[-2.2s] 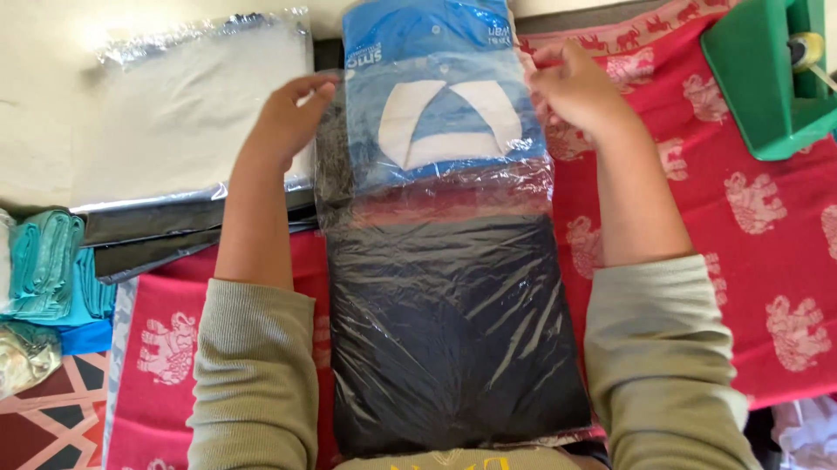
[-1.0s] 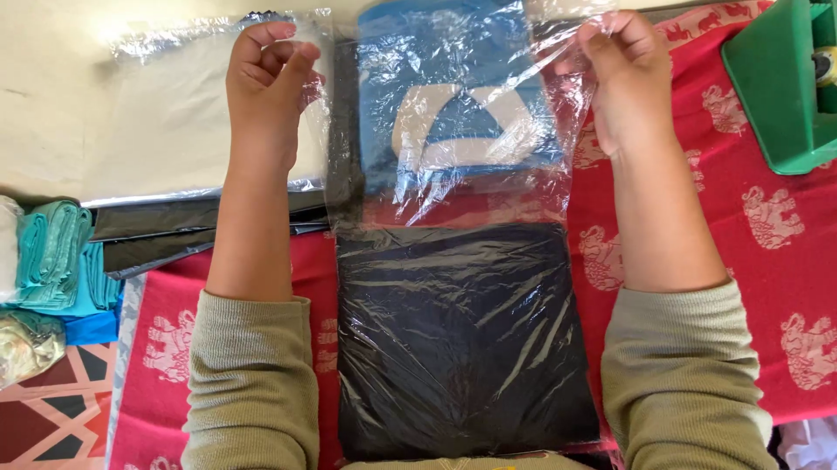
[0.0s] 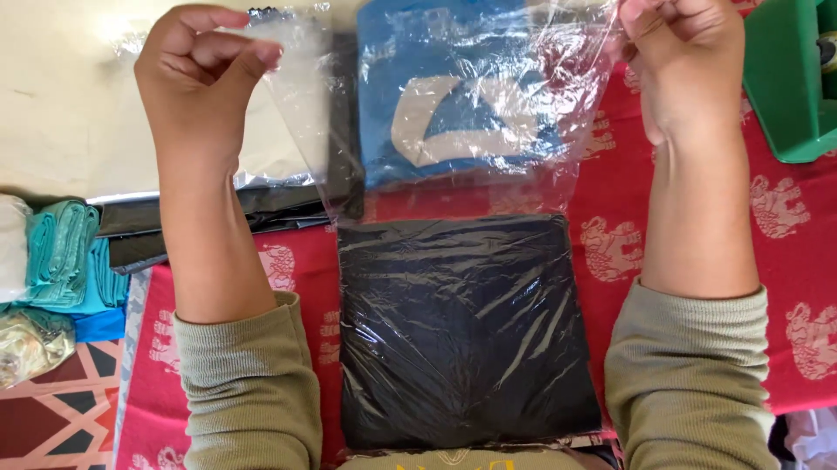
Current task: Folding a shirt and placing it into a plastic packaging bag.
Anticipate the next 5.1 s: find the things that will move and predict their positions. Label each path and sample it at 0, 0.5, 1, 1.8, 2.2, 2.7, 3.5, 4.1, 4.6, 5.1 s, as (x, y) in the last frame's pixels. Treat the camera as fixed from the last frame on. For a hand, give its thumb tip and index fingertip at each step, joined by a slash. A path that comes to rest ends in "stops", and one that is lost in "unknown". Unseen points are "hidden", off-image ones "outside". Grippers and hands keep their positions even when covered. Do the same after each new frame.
left hand: (272, 42)/(242, 24) (278, 46)/(254, 20) (275, 53)/(250, 24) (321, 145)/(325, 152) (338, 130)/(342, 136) (305, 65)/(309, 57) (340, 91)/(338, 77) (334, 53)/(334, 52) (308, 22)/(308, 1) (289, 19)/outside
right hand: outside/(632, 14) (613, 10)/(623, 12) (615, 6)/(620, 5) (548, 112)/(548, 110) (547, 114)/(547, 112) (588, 40)/(581, 36) (566, 78)/(559, 87) (560, 57)/(552, 46) unknown

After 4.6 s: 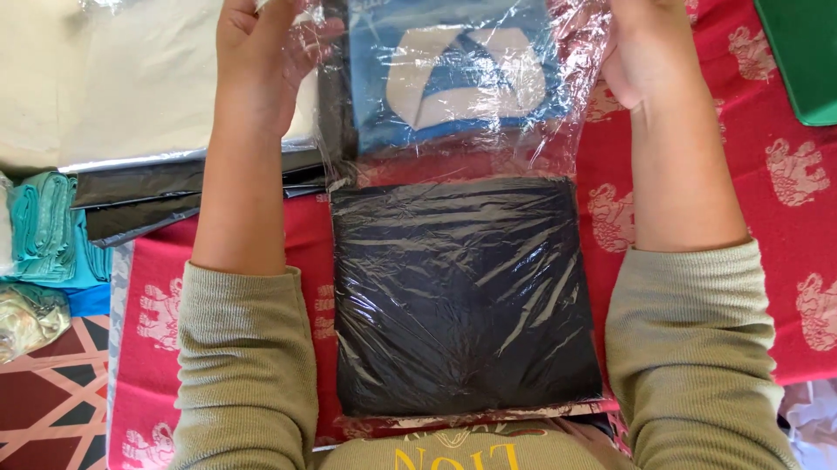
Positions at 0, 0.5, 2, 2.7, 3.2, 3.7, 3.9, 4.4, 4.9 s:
clear plastic bag with folded navy shirt: (460, 266) (462, 266) (460, 264) (460, 263) (459, 262) (459, 263) (459, 265) (464, 299) (461, 286)
left hand: outside outside (304, 16)/outside outside/(270, 0) outside/(259, 1) (273, 15)/(264, 8) (260, 47)/(251, 43) (325, 370)/(320, 368) (348, 358)/(344, 364)

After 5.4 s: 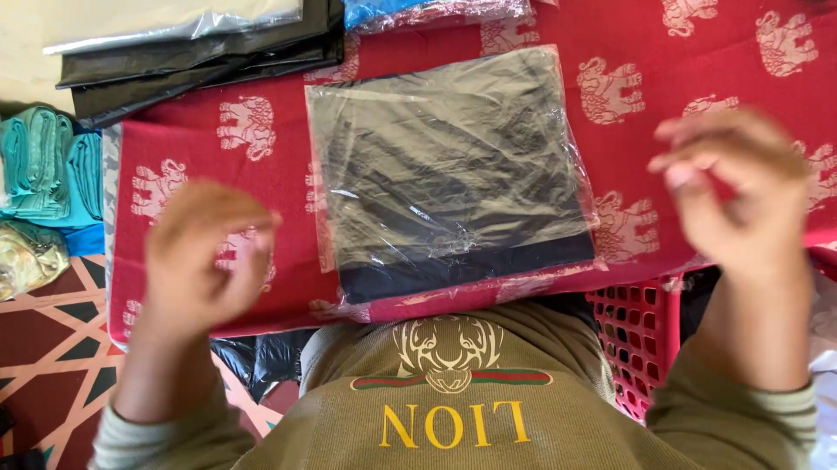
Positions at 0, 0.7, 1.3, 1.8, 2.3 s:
left hand: (281, 230)/(286, 220) (419, 197)/(401, 99) unknown
right hand: (659, 163)/(648, 166) (456, 198)/(442, 94) (467, 193)/(453, 95) unknown

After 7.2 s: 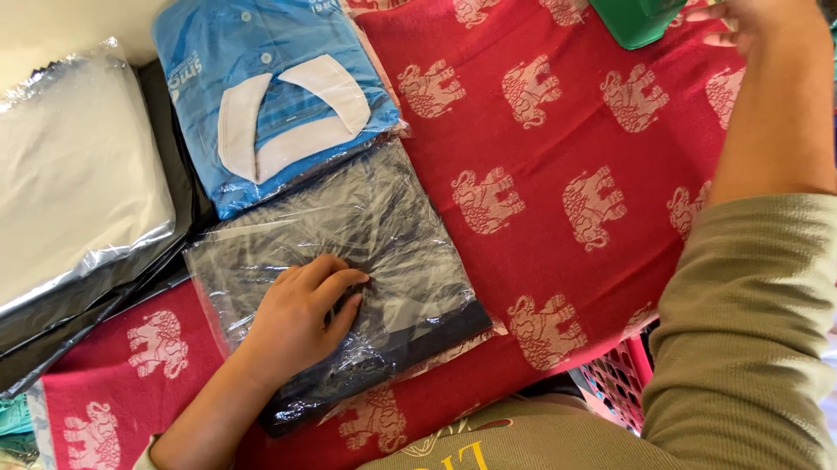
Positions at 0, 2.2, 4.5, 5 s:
clear plastic bag with folded navy shirt: (340, 281) (344, 244) stops
left hand: (359, 297)/(365, 277) (614, 17)/outside (538, 249)/(585, 244) outside

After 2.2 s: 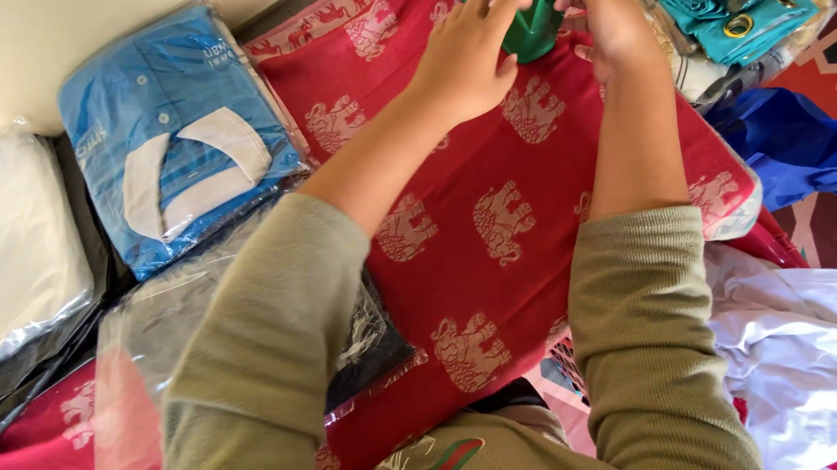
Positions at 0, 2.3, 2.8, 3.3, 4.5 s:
clear plastic bag with folded navy shirt: (242, 333) (242, 333) (242, 333) (244, 332) (253, 316)
left hand: (509, 57)/(524, 17) (367, 421)/(412, 415) outside (259, 441)/(241, 403) (292, 441)/(298, 430)

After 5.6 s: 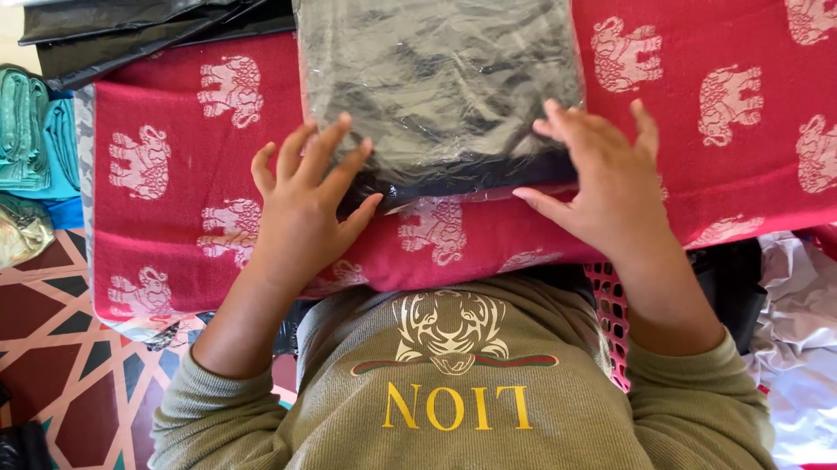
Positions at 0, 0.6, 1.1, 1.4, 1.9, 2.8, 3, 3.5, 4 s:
small piece of clear tape: hidden hidden (573, 89) (454, 138) (453, 147) (452, 153) stops
left hand: (380, 197)/(366, 143) (429, 217)/(418, 143) (446, 211)/(447, 147) (446, 208)/(448, 149) (445, 201)/(443, 132) (443, 203)/(451, 147) (437, 200)/(450, 149) stops
right hand: (518, 184)/(553, 106) (522, 189)/(556, 114) (551, 216)/(565, 118) (491, 224)/(452, 155) (488, 220)/(452, 162) (487, 220)/(452, 169) (493, 215)/(453, 171) (495, 242)/(460, 212) (464, 197)/(446, 169)

